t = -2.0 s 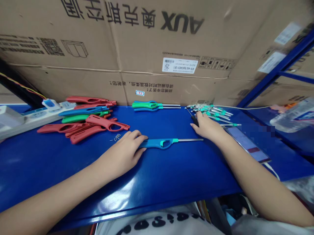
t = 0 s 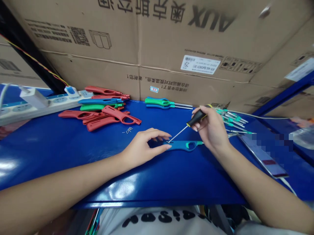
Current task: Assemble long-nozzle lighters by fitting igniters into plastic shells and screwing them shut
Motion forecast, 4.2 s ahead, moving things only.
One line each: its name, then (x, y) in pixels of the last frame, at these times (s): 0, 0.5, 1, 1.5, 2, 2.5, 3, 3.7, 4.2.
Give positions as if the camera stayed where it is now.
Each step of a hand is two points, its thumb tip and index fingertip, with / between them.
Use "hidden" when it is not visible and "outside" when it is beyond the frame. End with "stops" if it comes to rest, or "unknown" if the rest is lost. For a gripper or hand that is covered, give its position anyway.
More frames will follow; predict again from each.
black and yellow screwdriver: (190, 123) (192, 123) (193, 122) (193, 122) (192, 122) (192, 122) (194, 129) (187, 126) (183, 128)
left hand: (170, 147)/(172, 138) (170, 145)/(172, 145) (170, 142)/(170, 144) (170, 142)/(170, 144) (170, 142)/(171, 144) (170, 143)/(170, 145) (171, 150)/(171, 150) (171, 152)/(173, 137) (169, 152)/(173, 141)
right hand: (200, 106)/(195, 114) (202, 104)/(197, 113) (205, 103)/(199, 113) (204, 103)/(198, 113) (202, 104)/(199, 113) (203, 104)/(197, 112) (201, 126)/(204, 105) (181, 130)/(192, 102) (178, 133)/(187, 106)

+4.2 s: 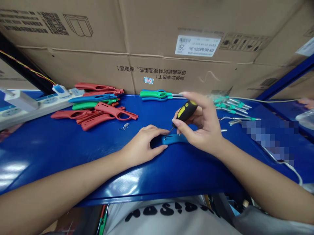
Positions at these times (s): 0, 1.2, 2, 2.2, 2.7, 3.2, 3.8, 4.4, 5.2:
black and yellow screwdriver: (179, 119) (170, 122) (171, 121) (173, 124) (171, 120) (176, 123) (172, 121) stops
left hand: (167, 146)/(170, 134) (167, 146)/(170, 141) stops
right hand: (174, 126)/(181, 95) (172, 124)/(161, 101) (180, 108)/(163, 89) (170, 116)/(165, 99) (178, 109)/(163, 91) (172, 114)/(170, 101) (175, 111)/(168, 99) (173, 115)/(164, 96) (179, 110)/(166, 92)

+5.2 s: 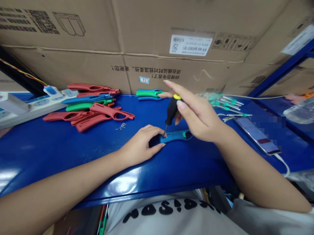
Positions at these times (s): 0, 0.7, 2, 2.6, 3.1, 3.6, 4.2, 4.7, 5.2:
black and yellow screwdriver: (170, 118) (171, 121) (168, 121) (169, 117) (167, 120) (169, 121) (168, 118) (168, 122) (169, 125)
right hand: (174, 108)/(162, 90) (173, 110)/(163, 100) (173, 110)/(158, 99) (175, 106)/(160, 89) (174, 107)/(158, 96) (165, 114)/(160, 101) (175, 105)/(157, 93) (166, 115)/(159, 107) (165, 120)/(161, 109)

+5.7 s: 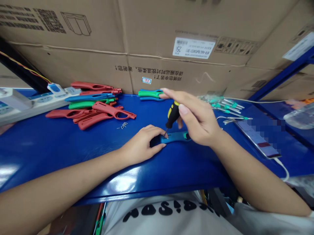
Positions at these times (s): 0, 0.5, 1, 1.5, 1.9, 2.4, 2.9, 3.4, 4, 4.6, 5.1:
blue long-nozzle lighter: (184, 136) (184, 136) (184, 136) (182, 137) (183, 137) (182, 137) (185, 137) (184, 137) (184, 136) (182, 136) (177, 137)
black and yellow screwdriver: (171, 121) (170, 121) (171, 123) (169, 125) (169, 120) (170, 123) (173, 121) (173, 122) (169, 122) (167, 125) (165, 126)
right hand: (178, 111)/(161, 98) (179, 106)/(162, 97) (170, 115)/(164, 104) (166, 118)/(162, 115) (171, 111)/(161, 101) (167, 114)/(164, 111) (170, 107)/(171, 103) (176, 107)/(167, 97) (177, 106)/(161, 97) (165, 118)/(160, 109) (168, 123)/(154, 114)

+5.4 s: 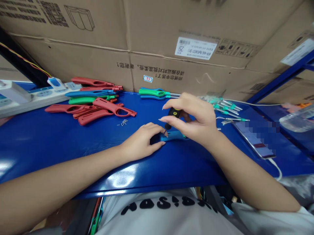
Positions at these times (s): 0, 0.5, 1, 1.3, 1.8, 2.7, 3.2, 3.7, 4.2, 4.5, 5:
blue long-nozzle lighter: (181, 135) (179, 135) (182, 135) (179, 135) (177, 131) (161, 101) stops
black and yellow screwdriver: (169, 123) (166, 121) (167, 120) (169, 122) (211, 94) (200, 107) (197, 111) stops
blue plastic shell half: (89, 93) (89, 93) (89, 93) (89, 93) (89, 93) (89, 93) (89, 93) (89, 93) (102, 85) (151, 101) (183, 128)
left hand: (164, 143)/(168, 138) (164, 142)/(168, 137) (164, 143)/(168, 137) (164, 143)/(167, 138) (161, 135)/(166, 124) (148, 103)/(149, 103) (149, 103)/(149, 103) (116, 88)/(107, 85) (109, 86)/(103, 85) (149, 105)/(145, 106) (178, 136)/(181, 131)
right hand: (164, 120)/(161, 111) (168, 115)/(159, 103) (178, 106)/(164, 99) (161, 120)/(168, 110) (204, 96)/(205, 92) (201, 113)/(196, 109) (193, 116)/(192, 112) (197, 109)/(190, 101) (193, 110)/(188, 102) (189, 114)/(183, 107) (190, 130)/(186, 131)

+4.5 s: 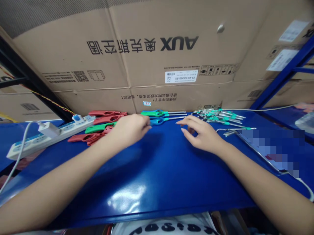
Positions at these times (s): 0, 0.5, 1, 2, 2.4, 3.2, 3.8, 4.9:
blue plastic shell half: (147, 124) (180, 145) (173, 143) (169, 134) (170, 142) (161, 136) stops
blue plastic shell half: hidden (179, 149) (168, 149) (168, 144) (176, 159) (164, 148) (164, 148) (158, 145)
red plastic shell: (108, 130) (108, 130) (124, 135) (110, 119) (102, 123) stops
igniter with metal nozzle, green collar and wires: (240, 129) (240, 129) (240, 129) (240, 129) (240, 129) (232, 127) (211, 119) (171, 140)
left hand: (147, 127)/(145, 128) (177, 154)/(179, 148) (120, 138)/(133, 131) (119, 123)/(123, 114) (164, 169)/(169, 154) (159, 155)/(162, 146) (151, 154)/(157, 148) (155, 148)/(160, 143)
right hand: (183, 131)/(177, 126) (189, 146)/(185, 147) (187, 147)/(187, 147) (182, 134)/(182, 136) (180, 152)/(190, 153) (227, 127)/(228, 128) (202, 118)/(201, 117) (176, 141)/(172, 141)

